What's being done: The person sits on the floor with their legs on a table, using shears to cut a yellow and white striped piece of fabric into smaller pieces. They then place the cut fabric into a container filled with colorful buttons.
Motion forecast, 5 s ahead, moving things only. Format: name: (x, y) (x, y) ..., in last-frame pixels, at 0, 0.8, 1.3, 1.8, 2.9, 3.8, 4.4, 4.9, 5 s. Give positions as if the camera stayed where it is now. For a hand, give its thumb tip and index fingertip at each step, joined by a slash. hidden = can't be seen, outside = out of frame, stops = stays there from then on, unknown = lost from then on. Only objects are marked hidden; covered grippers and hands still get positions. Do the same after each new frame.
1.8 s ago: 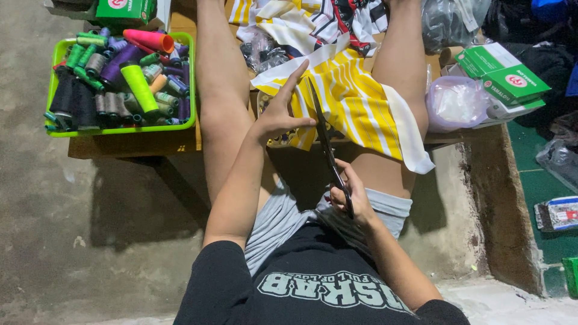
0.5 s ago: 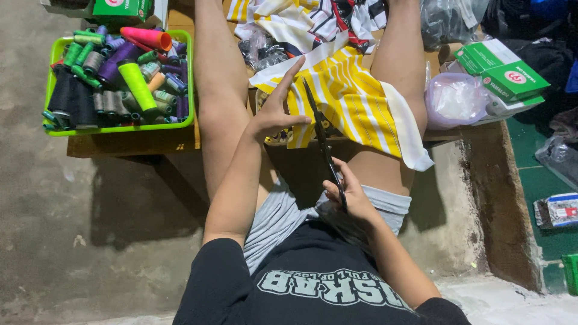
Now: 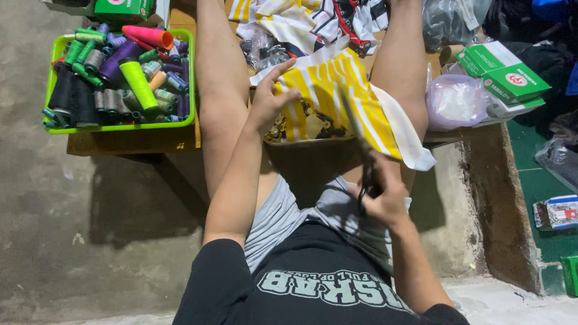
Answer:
black tailor's shears: (363, 149) (431, 76) (516, 88) (328, 141) (326, 144) (339, 155) (352, 116) (333, 98) (338, 102)
yellow and white striped fabric: (345, 99) (365, 92) (376, 83) (370, 88) (371, 85) (371, 90) stops
left hand: (301, 90)/(297, 61) (318, 45)/(316, 26) (320, 102)/(334, 91) (312, 103)/(322, 88) (309, 106)/(322, 80) (311, 96)/(307, 60) (309, 99)/(312, 70) stops
right hand: (350, 188)/(371, 152) (425, 87)/(433, 59) (475, 130)/(518, 92) (319, 184)/(329, 155) (319, 185)/(324, 159) (349, 199)/(342, 166) (323, 165)/(338, 120) (308, 160)/(315, 127) (315, 160)/(321, 121)

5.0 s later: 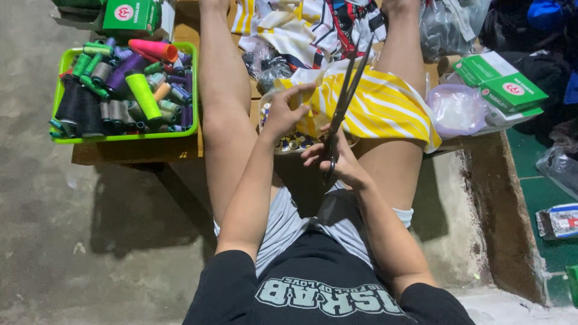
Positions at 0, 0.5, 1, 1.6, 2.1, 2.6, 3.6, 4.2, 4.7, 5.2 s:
black tailor's shears: (340, 112) (335, 101) (343, 160) (329, 156) (325, 148) (324, 145) (325, 146) stops
left hand: (309, 107)/(316, 83) (312, 105)/(312, 76) (314, 106)/(306, 68) (312, 116)/(309, 75) (313, 116)/(306, 71) (314, 121)/(303, 71) (316, 123)/(299, 65) (316, 123)/(301, 66) (312, 106)/(310, 76) (317, 121)/(309, 69)
right hand: (317, 168)/(322, 130) (322, 162)/(323, 132) (363, 203)/(341, 179) (341, 198)/(324, 174) (337, 189)/(324, 161) (333, 184)/(323, 158) (329, 184)/(325, 162) (328, 184)/(324, 162) (330, 191)/(324, 165) (331, 190)/(323, 166)

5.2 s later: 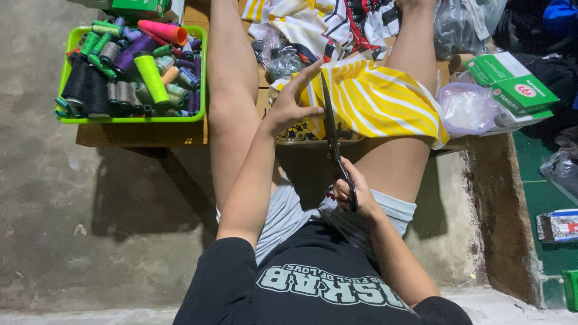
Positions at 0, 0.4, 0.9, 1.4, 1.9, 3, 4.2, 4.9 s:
black tailor's shears: (332, 141) (334, 140) (331, 140) (331, 151) (374, 98) (441, 81) (337, 149) (337, 146)
yellow and white striped fabric: (375, 99) (373, 100) (372, 100) (374, 97) (364, 104) (383, 91) (378, 85) (377, 88)
left hand: (327, 112)/(322, 57) (327, 114)/(320, 59) (326, 114)/(319, 57) (296, 67)/(305, 58) (314, 112)/(327, 101) (318, 93)/(330, 86) (312, 84)/(317, 61) (321, 98)/(318, 58)
right hand: (337, 182)/(329, 157) (338, 182)/(330, 154) (332, 180)/(332, 155) (338, 194)/(335, 168) (388, 142)/(396, 105) (418, 128)/(433, 111) (354, 193)/(345, 172) (350, 187)/(342, 168)

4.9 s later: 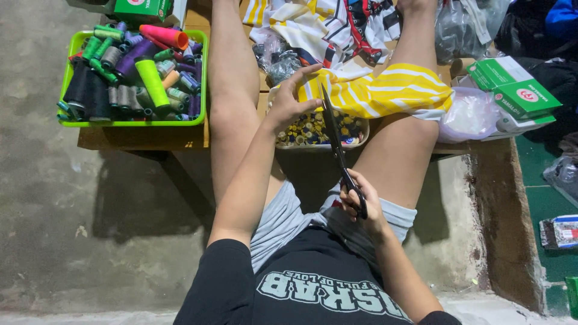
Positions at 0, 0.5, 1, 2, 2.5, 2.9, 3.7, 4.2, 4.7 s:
black tailor's shears: (337, 150) (333, 146) (336, 146) (334, 145) (332, 144) stops
left hand: (321, 102)/(318, 62) (325, 112)/(323, 67) (320, 100)/(319, 71) (325, 108)/(320, 68) (327, 124)/(321, 64) (322, 117)/(312, 59) stops
right hand: (351, 192)/(342, 172) (343, 192)/(331, 165) (344, 191)/(332, 166) (343, 188)/(331, 165) (341, 186)/(328, 164) (338, 184)/(325, 159) (331, 182)/(327, 161) stops

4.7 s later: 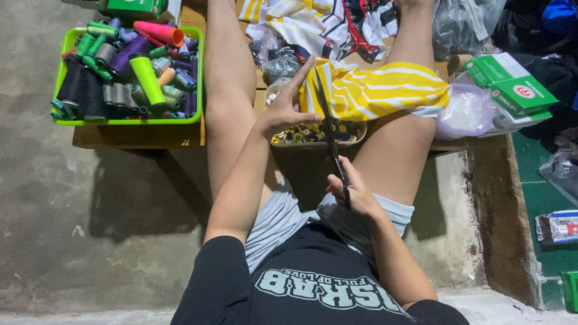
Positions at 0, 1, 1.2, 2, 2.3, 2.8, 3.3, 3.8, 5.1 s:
black tailor's shears: (331, 138) (384, 82) (380, 81) (503, 46) (450, 86) (342, 155) (335, 155) (335, 157) (341, 153)
yellow and white striped fabric: (374, 91) (367, 98) (365, 100) (407, 83) (393, 89) (401, 86) (397, 88) (397, 88) (383, 88)
left hand: (322, 117)/(314, 57) (308, 115)/(321, 108) (314, 118)/(324, 115) (331, 81)/(339, 82) (321, 89)/(329, 86) (320, 98)/(334, 83) (316, 97)/(331, 83) (322, 95)/(332, 85) (314, 92)/(312, 55)
right hand: (329, 176)/(328, 162) (398, 121)/(408, 92) (400, 115)/(404, 97) (483, 84)/(502, 71) (414, 136)/(423, 129) (348, 192)/(339, 170) (336, 194)/(333, 167) (333, 190)/(332, 166) (348, 190)/(341, 168)

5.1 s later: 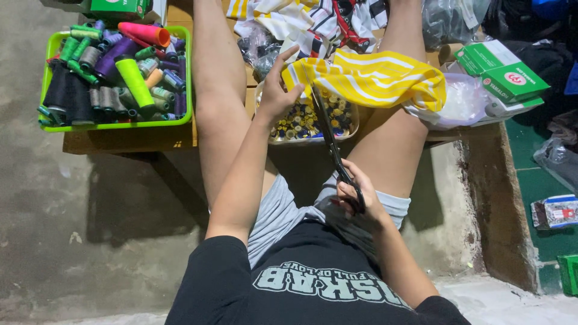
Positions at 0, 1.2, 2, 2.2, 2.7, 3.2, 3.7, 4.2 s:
black tailor's shears: (332, 147) (327, 134) (327, 135) (327, 135) (345, 160) (375, 78) (376, 82) (400, 106)
yellow and white striped fabric: (372, 79) (368, 84) (368, 85) (368, 85) (366, 82) (366, 95) (361, 102) (361, 143)
left hand: (303, 86)/(299, 48) (319, 107)/(307, 51) (320, 109)/(309, 52) (319, 109)/(309, 52) (298, 70)/(297, 47) (299, 99)/(316, 82) (303, 130)/(329, 134) (301, 145)/(312, 149)
right hand: (341, 184)/(334, 162) (326, 175)/(328, 149) (323, 172)/(327, 152) (321, 171)/(324, 152) (330, 187)/(347, 157) (380, 113)/(390, 86) (386, 127)/(396, 95) (388, 145)/(408, 120)

